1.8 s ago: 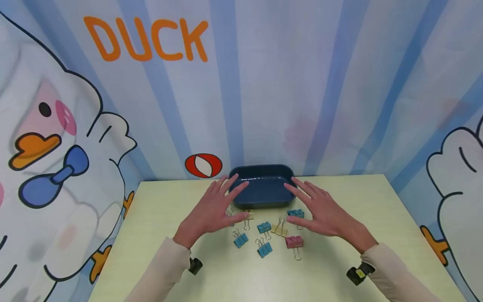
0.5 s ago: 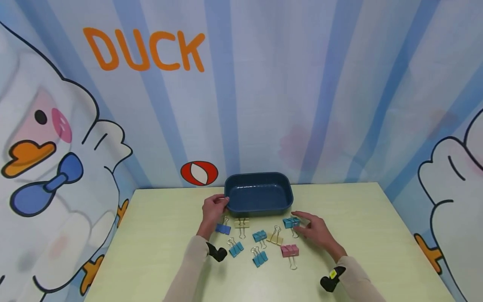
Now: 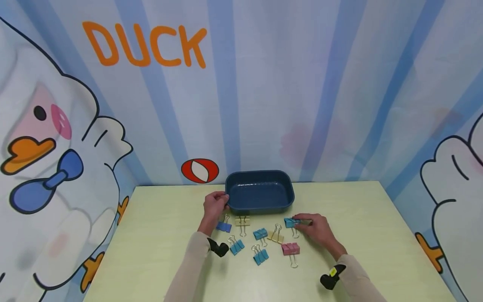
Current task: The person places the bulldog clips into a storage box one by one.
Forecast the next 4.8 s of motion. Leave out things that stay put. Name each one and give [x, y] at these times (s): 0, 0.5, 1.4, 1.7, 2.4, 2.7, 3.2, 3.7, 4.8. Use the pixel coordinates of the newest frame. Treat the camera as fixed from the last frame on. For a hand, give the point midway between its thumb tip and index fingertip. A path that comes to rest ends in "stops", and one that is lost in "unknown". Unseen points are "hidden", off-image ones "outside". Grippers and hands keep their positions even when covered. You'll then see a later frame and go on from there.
teal binder clip: [291, 222] [293, 215] [267, 184] [277, 197] stops
pink binder clip: [291, 248] [291, 248] [291, 248] [291, 248] [291, 248] [291, 248] [290, 248] [291, 246] [261, 179]
right hand: [290, 217] [290, 210] [268, 180] [270, 182] [282, 221] [283, 239] [285, 241] [285, 238] [259, 178]

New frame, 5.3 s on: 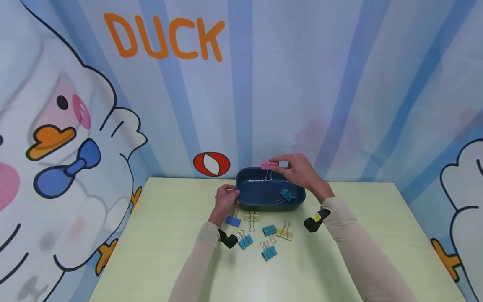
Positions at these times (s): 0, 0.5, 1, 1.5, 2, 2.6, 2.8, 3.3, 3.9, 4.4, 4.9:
pink binder clip: [269, 165] [277, 195] stops
yellow binder clip: [285, 235] [285, 235] [285, 235] [285, 235] [285, 233] [284, 233] [282, 228] [277, 208] [264, 171] [258, 169] [259, 197]
right hand: [266, 165] [269, 172] [278, 197] [283, 223] [283, 229] [283, 228] [282, 224] [277, 206] [264, 172] stops

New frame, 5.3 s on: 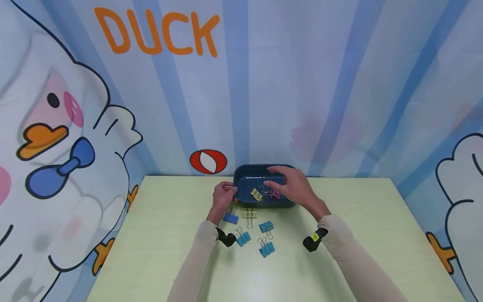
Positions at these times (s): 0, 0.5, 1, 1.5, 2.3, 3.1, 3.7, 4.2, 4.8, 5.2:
teal binder clip: [266, 226] [266, 226] [266, 226] [264, 230] [264, 230] [264, 184] [254, 169] [250, 190] stops
right hand: [263, 175] [263, 202] [263, 216] [261, 225] [261, 224] [263, 183] [253, 168] [250, 169] [254, 173] [259, 189]

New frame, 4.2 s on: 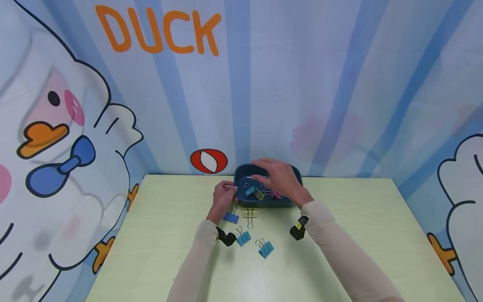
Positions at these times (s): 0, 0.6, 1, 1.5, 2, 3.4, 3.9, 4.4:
teal binder clip: [266, 249] [266, 249] [266, 249] [266, 249] [266, 249] [264, 253] [263, 207] [260, 176]
right hand: [251, 168] [255, 172] [260, 188] [261, 217] [262, 240] [261, 243] [262, 203] [260, 174]

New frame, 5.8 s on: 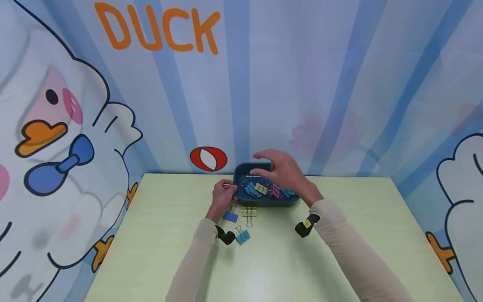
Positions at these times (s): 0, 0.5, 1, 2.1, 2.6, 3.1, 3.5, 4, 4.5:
teal binder clip: [243, 237] [243, 237] [243, 237] [242, 239] [247, 213] [260, 177] [267, 160] [271, 195] [271, 195]
right hand: [251, 165] [242, 196] [239, 222] [242, 230] [249, 207] [261, 175] [268, 158] [270, 151] [268, 153]

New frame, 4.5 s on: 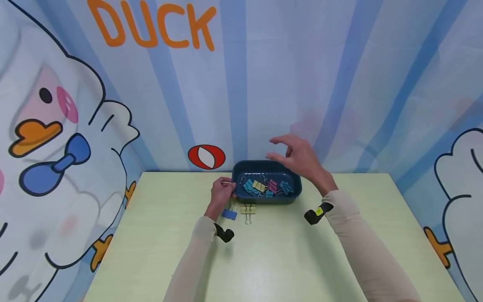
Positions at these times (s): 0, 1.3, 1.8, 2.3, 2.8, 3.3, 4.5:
yellow binder clip: [248, 210] [248, 210] [246, 210] [246, 210] [246, 215] [250, 206] [264, 147]
right hand: [266, 150] [246, 207] [247, 206] [247, 205] [247, 209] [251, 203] [265, 151]

